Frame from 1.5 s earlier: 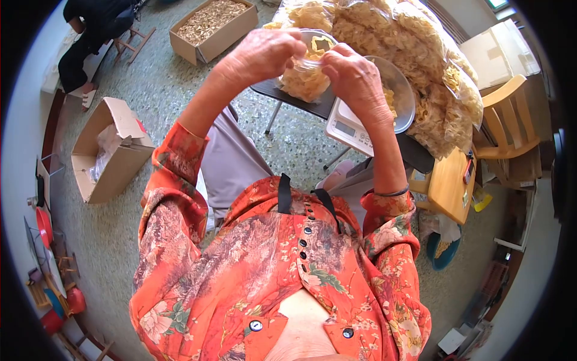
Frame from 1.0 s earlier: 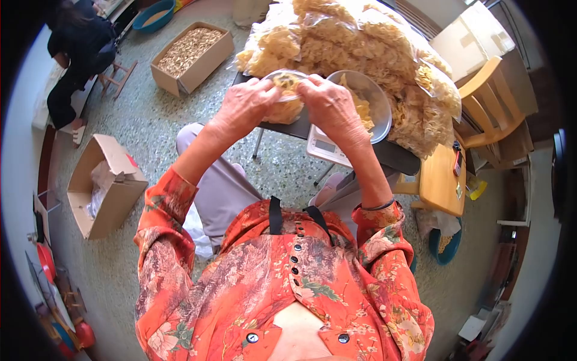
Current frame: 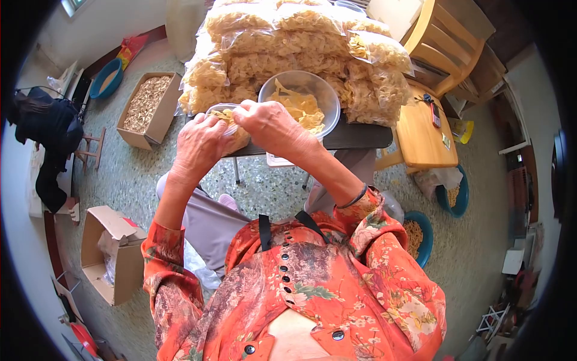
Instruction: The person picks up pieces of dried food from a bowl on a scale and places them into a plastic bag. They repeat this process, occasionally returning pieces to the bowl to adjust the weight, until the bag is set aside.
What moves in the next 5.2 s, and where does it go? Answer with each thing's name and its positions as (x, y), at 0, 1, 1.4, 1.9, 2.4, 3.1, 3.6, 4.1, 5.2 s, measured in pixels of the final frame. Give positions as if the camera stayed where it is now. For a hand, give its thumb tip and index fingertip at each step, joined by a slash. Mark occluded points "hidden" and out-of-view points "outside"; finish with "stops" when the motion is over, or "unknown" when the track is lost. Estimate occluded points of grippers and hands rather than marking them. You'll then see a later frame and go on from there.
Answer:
long yellow dried food slice: hidden hidden hidden hidden hidden (242, 90) (220, 109) (227, 109) (229, 108)
left hand: (229, 138)/(225, 126) (211, 125)/(207, 121) (211, 126)/(211, 120) (218, 126)/(217, 121) (220, 126)/(219, 119) (221, 126)/(220, 118) (218, 127)/(217, 123) (224, 125)/(222, 121) (231, 131)/(235, 122)
right hand: (247, 123)/(242, 117) (237, 116)/(238, 109) (236, 120)/(233, 112) (290, 94)/(288, 90) (311, 116)/(311, 110) (256, 97)/(256, 90) (305, 98)/(304, 93) (290, 111)/(291, 103) (291, 107)/(294, 104)

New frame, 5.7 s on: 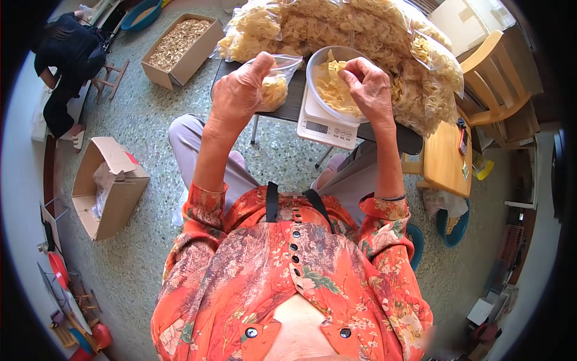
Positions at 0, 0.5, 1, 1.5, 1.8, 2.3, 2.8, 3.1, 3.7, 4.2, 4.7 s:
clear zip bag of dried food: (274, 84) (268, 78) (263, 78) (265, 79) stops
broad yellow dried food slice: (341, 69) (357, 48) (263, 66) (263, 67) (267, 68) (269, 68) (267, 67) (268, 68) hidden hidden hidden
small crinkled yellow dried food slice: hidden hidden hidden hidden hidden hidden (360, 67) (280, 49) (271, 69) (273, 70) hidden
thin curled yellow dried food slice: hidden hidden hidden hidden hidden hidden hidden hidden hidden (354, 75) (355, 56)
left hand: (264, 74)/(271, 65) (258, 70)/(262, 62) (258, 76)/(257, 69) (255, 77)/(254, 70) (259, 78)/(259, 72) stops
right hand: (343, 74)/(345, 73) (353, 52)/(354, 53) (284, 51)/(285, 41) (369, 86)/(371, 83) (356, 91)/(355, 80) (349, 89)/(354, 83) (365, 69)/(365, 59) (294, 55)/(290, 45) (361, 85)/(357, 74) (357, 79)/(358, 73) (358, 53)/(360, 49)

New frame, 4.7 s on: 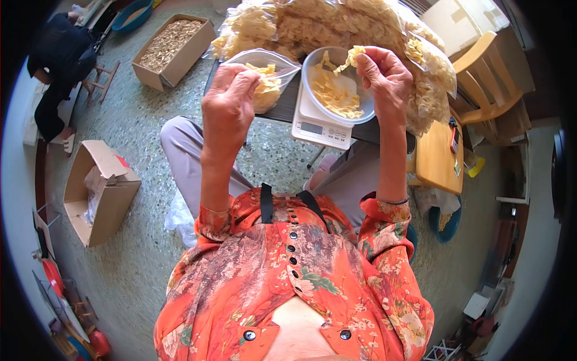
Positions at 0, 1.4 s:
thin curled yellow dried food slice: (352, 58) (270, 69)
right hand: (355, 54)/(357, 51) (351, 88)/(356, 77)

